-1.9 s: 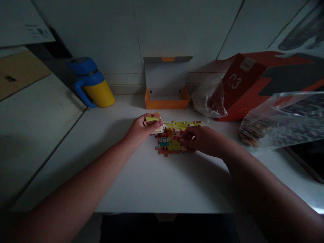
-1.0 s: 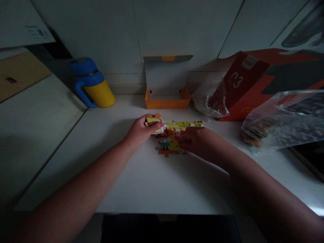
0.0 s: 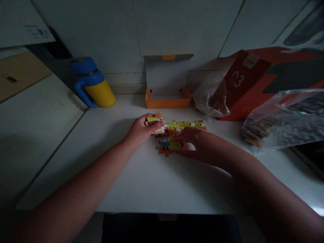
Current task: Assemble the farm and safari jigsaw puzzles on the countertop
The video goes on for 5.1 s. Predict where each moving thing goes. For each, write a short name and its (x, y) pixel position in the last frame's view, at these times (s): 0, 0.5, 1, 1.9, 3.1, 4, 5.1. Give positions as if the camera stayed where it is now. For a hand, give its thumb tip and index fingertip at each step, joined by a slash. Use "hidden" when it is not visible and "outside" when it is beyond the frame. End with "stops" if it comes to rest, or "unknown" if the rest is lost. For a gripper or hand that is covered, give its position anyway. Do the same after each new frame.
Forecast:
stack of puzzle pieces: (155, 124) (156, 125) (163, 132) (155, 125) (157, 126) (164, 132) (161, 127)
brown edge piece with green stripe: (154, 119) (154, 120) (167, 131) (168, 159) hidden (167, 157) (167, 157)
edge piece with path and fence post: hidden hidden hidden (155, 121) (157, 123) (168, 131) (181, 123)
left hand: (165, 123)/(158, 120) (165, 124)/(158, 120) (175, 141)/(171, 128) (164, 125)/(159, 119) (167, 127)/(161, 120) (176, 139)/(172, 127) (168, 130)/(165, 121)
right hand: (179, 151)/(175, 144) (182, 149)/(177, 143) (175, 129)/(177, 129) (173, 155)/(176, 154) unknown

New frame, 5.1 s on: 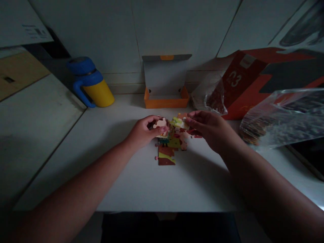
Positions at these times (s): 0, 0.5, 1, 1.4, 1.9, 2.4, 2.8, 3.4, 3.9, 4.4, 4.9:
edge piece with path and fence post: (179, 122) (182, 157) stops
pink spotted cow body piece: (161, 124) (161, 123) (162, 126) (162, 125) (162, 125) (160, 122) (168, 128) (174, 125) (181, 120) (189, 144) (193, 149)
left hand: (167, 129)/(164, 121) (166, 128)/(162, 122) (167, 130)/(164, 124) (168, 130)/(164, 124) (167, 129)/(164, 123) (166, 126)/(162, 122) (172, 134)/(169, 126) (170, 135)/(169, 124) (166, 128)/(164, 120) stops
right hand: (184, 122)/(187, 121) (184, 154)/(186, 153) (185, 153)/(189, 153) (183, 152)/(186, 152) (177, 171)/(171, 153) (181, 162)/(175, 155) (171, 136)/(175, 127) (176, 127)/(181, 128) (183, 122)/(188, 120) (190, 141)/(185, 135) (193, 146)/(184, 138)

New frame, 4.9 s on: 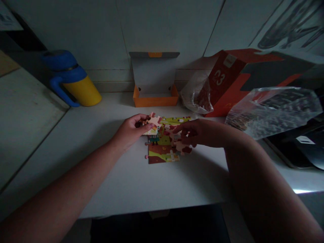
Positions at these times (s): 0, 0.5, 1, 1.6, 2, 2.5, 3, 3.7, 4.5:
pink spotted cow body piece: (182, 146) (184, 149) (185, 144) (186, 142) (180, 139) (178, 138) (178, 138) (178, 139) (171, 141)
right hand: (182, 143)/(174, 136) (186, 145)/(187, 144) (193, 150)/(178, 138) (191, 146)/(184, 134) (186, 141)/(185, 136) (182, 139)/(187, 138) (183, 137)/(181, 136) (185, 148)/(178, 136) (188, 134)/(197, 137)

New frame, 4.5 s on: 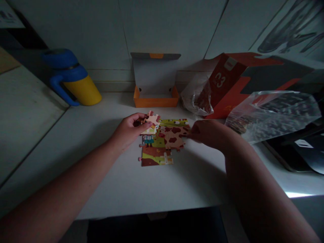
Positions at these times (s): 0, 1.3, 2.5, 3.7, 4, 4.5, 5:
stack of puzzle pieces: (150, 124) (150, 129) (152, 130) (153, 132) (153, 131) (152, 130) (151, 127)
cow rump edge piece: (153, 119) (170, 121) (185, 141) hidden hidden hidden hidden
white fence edge piece: hidden hidden hidden (155, 130) (157, 130) (162, 131) (178, 147)
left hand: (152, 124)/(150, 120) (157, 129)/(155, 123) (156, 129)/(155, 124) (161, 135)/(160, 125) (161, 140)/(160, 125) (160, 136)/(158, 124) (156, 129)/(154, 121)
right hand: (187, 135)/(197, 139) (175, 121)/(176, 116) (182, 140)/(187, 137) (161, 137)/(165, 132) (163, 131)/(168, 131) (165, 127)/(170, 127) (177, 142)/(178, 139)

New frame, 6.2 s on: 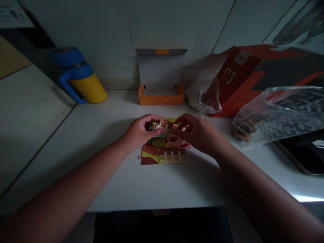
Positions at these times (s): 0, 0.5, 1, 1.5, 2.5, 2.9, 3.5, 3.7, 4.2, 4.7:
white fence corner piece: (171, 128) (192, 148) (195, 155) stops
pale blue sky piece with trees: hidden (160, 130) (161, 130) (159, 129) (163, 133) (175, 121) (177, 123) (181, 115) (184, 112) (182, 112)
left hand: (164, 131)/(162, 121) (164, 131)/(163, 122) (164, 131)/(163, 124) (163, 130)/(162, 122) (165, 130)/(163, 121) (162, 128)/(160, 119) (160, 125)/(157, 118) stops
right hand: (173, 132)/(176, 130) (193, 143)/(196, 142) (198, 152)/(202, 153) (183, 136)/(190, 135) (166, 134)/(173, 135) (180, 118)/(182, 116) (178, 128)/(177, 123) (183, 118)/(182, 117) (189, 111)/(181, 107) (186, 116)/(183, 107)

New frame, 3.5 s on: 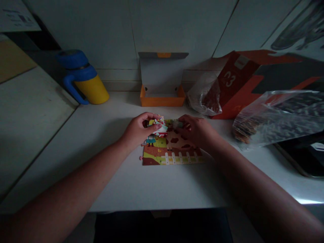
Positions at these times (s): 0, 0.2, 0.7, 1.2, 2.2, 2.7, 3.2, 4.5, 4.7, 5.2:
stack of puzzle pieces: (157, 126) (157, 125) (157, 125) (157, 126) (156, 124) (150, 115) (155, 119) (157, 123) stops
pale blue sky piece with trees: (178, 124) (182, 117) (185, 114) (183, 114) hidden hidden (182, 117) stops
pale blue piece with roof edge: (161, 128) (161, 128) (161, 127) (161, 128) (165, 126) (172, 122) (166, 145) stops
red barn roof piece: hidden hidden hidden hidden hidden (153, 115) (158, 119) (182, 131) (186, 150) (180, 147)
left hand: (161, 126)/(159, 119) (161, 125)/(158, 119) (161, 126)/(158, 120) (161, 126)/(158, 120) (163, 126)/(161, 119) (152, 115)/(148, 111) (156, 118)/(153, 113) (160, 123)/(155, 116) stops
right hand: (179, 130)/(178, 125) (184, 120)/(183, 119) (190, 113)/(182, 109) (187, 118)/(184, 109) (169, 128)/(175, 128) (175, 123)/(177, 120) (171, 142)/(171, 141) (182, 124)/(179, 125) (181, 140)/(175, 142) (179, 150)/(172, 138)

